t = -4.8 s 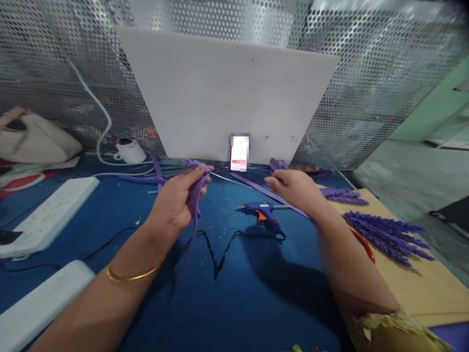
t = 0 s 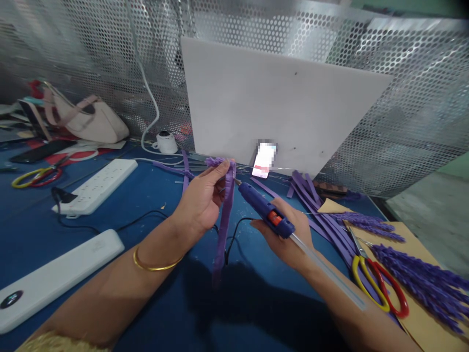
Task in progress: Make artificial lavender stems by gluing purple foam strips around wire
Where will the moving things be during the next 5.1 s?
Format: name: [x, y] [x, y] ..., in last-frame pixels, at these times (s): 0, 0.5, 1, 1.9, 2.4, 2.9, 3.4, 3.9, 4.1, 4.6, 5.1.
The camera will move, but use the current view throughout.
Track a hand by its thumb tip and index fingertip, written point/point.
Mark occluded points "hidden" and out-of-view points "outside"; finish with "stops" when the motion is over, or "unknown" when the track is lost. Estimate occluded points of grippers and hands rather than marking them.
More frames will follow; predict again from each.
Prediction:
blue hot glue gun: [265, 209] [264, 211] [263, 212] [277, 191] [264, 203] [267, 210] [272, 218] stops
wire lavender stem with purple foam strip: [229, 188] [228, 186] [227, 186] [224, 186] [233, 192] [252, 211] [234, 239] [256, 276] [252, 264] [256, 266] [270, 283]
left hand: [230, 161]/[230, 161] [230, 160]/[228, 161] [228, 158]/[226, 159] [224, 159]/[226, 159] [237, 170]/[241, 170] [257, 191]/[265, 194] [242, 215]/[248, 224] [267, 245]/[274, 261] [260, 246]/[264, 248] [269, 258]/[269, 254] [277, 280]/[279, 277]
right hand: [251, 219]/[268, 221] [251, 220]/[267, 223] [253, 219]/[267, 223] [272, 184]/[266, 199] [268, 197]/[269, 197] [257, 212]/[260, 212] [315, 220]/[307, 225] [292, 236]/[287, 232] [283, 234]/[280, 235] [276, 282]/[281, 281] [273, 276]/[267, 263]

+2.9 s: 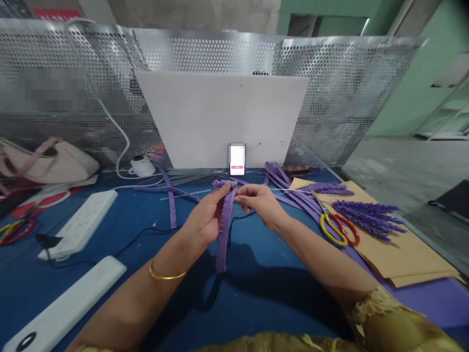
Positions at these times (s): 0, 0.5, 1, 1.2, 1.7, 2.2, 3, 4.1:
wire lavender stem with purple foam strip: [229, 200] [220, 227] [240, 245] [241, 244] [242, 243] [255, 251] stops
left hand: [230, 185]/[235, 185] [223, 207]/[228, 212] [244, 221]/[249, 229] [245, 228]/[248, 228] [251, 234]/[251, 231] [261, 248]/[262, 244] [260, 247]/[262, 246] [257, 253]/[250, 256]
right hand: [231, 200]/[235, 200] [279, 195]/[277, 202] [271, 215]/[267, 214] [263, 216]/[262, 218] [257, 247]/[263, 246] [255, 244]/[250, 237] [260, 244]/[252, 234] [251, 248]/[259, 240]

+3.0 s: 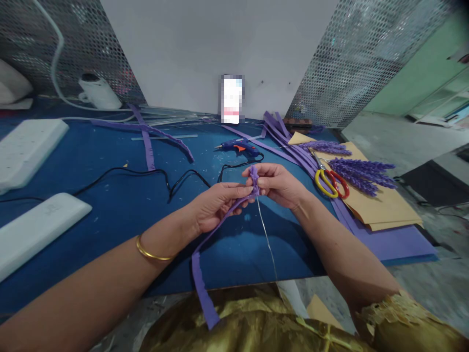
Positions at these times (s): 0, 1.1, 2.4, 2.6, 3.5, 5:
left hand: [253, 189]/[254, 189] [249, 195]/[241, 198] [252, 190]/[249, 192] [252, 189]/[250, 192] [253, 193]/[250, 197] [252, 187]/[249, 193]
right hand: [256, 182]/[246, 174] [245, 186]/[253, 181] [249, 175]/[244, 175] [250, 182]/[245, 177] [249, 183]/[251, 179] [252, 180]/[246, 172]

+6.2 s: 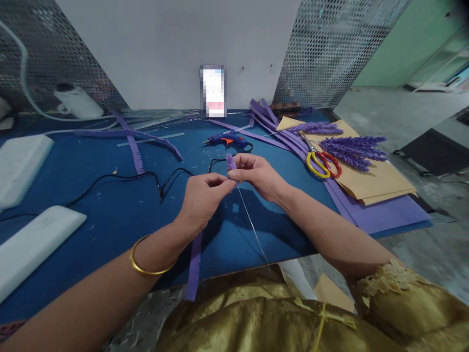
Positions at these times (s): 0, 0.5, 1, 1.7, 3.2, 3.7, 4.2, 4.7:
wire lavender stem with purple foam strip: [232, 169] [215, 169] [211, 175] [214, 171] [221, 165] [219, 166] [214, 174] [212, 171]
left hand: [237, 182]/[235, 189] [220, 154]/[222, 169] [227, 160]/[222, 165] [221, 156]/[223, 155] [204, 145]/[204, 159] [212, 158]/[211, 153] [222, 157]/[219, 162] [217, 155]/[217, 158]
right hand: [225, 175]/[235, 173] [225, 176]/[229, 180] [225, 179]/[229, 184] [228, 172]/[229, 179] [233, 164]/[233, 172] [231, 168]/[232, 176] [229, 174]/[229, 180] [251, 147]/[250, 154]

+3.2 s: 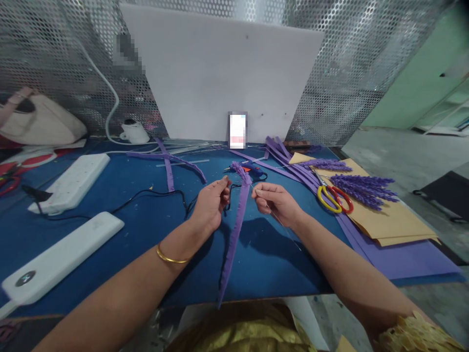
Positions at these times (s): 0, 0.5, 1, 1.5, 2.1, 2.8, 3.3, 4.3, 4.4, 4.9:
blue hot glue gun: [253, 171] [253, 171] [253, 171] [253, 171] [251, 165] [280, 175] [261, 201] stops
wire lavender stem with purple foam strip: [245, 191] [243, 191] [239, 198] [236, 195] [233, 195] [227, 193] stops
left hand: [234, 174]/[230, 184] [237, 184]/[236, 180] [248, 185]/[244, 188] [242, 182]/[241, 184] [240, 181]/[240, 184] [233, 176]/[232, 177] [234, 176]/[233, 177] stops
right hand: [255, 191]/[254, 198] [254, 194]/[253, 201] [251, 199]/[250, 204] [268, 177]/[267, 182] [249, 160]/[250, 161] [275, 185]/[275, 182] [255, 215]/[260, 208] stops

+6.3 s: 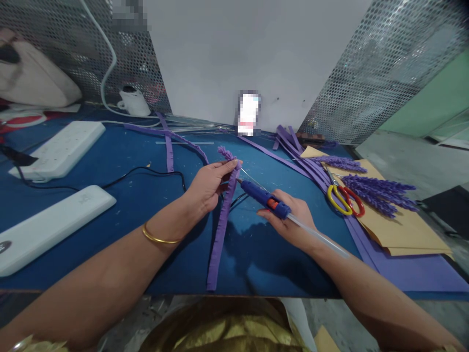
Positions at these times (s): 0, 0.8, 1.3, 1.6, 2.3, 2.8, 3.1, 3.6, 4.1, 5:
blue hot glue gun: [264, 198] [262, 202] [269, 197] [300, 173] [278, 177] [275, 174] stops
wire lavender stem with purple foam strip: [233, 180] [232, 178] [230, 177] [226, 176] [237, 181] [262, 203] [265, 208] [271, 209] [275, 211] [271, 205]
left hand: [244, 162]/[241, 162] [241, 160]/[238, 162] [237, 159]/[236, 161] [230, 159]/[233, 161] [242, 167]/[245, 169] [274, 195]/[273, 198] [276, 202]/[271, 208] [273, 209]/[273, 215] [273, 214]/[274, 222] [274, 217]/[273, 218]
right hand: [258, 210]/[271, 210] [255, 216]/[270, 213] [258, 212]/[271, 211] [299, 174]/[282, 187] [278, 183]/[281, 176] [273, 189]/[261, 185] [269, 200]/[262, 193] [277, 199]/[266, 192] [278, 203]/[273, 200] [265, 206]/[275, 203]

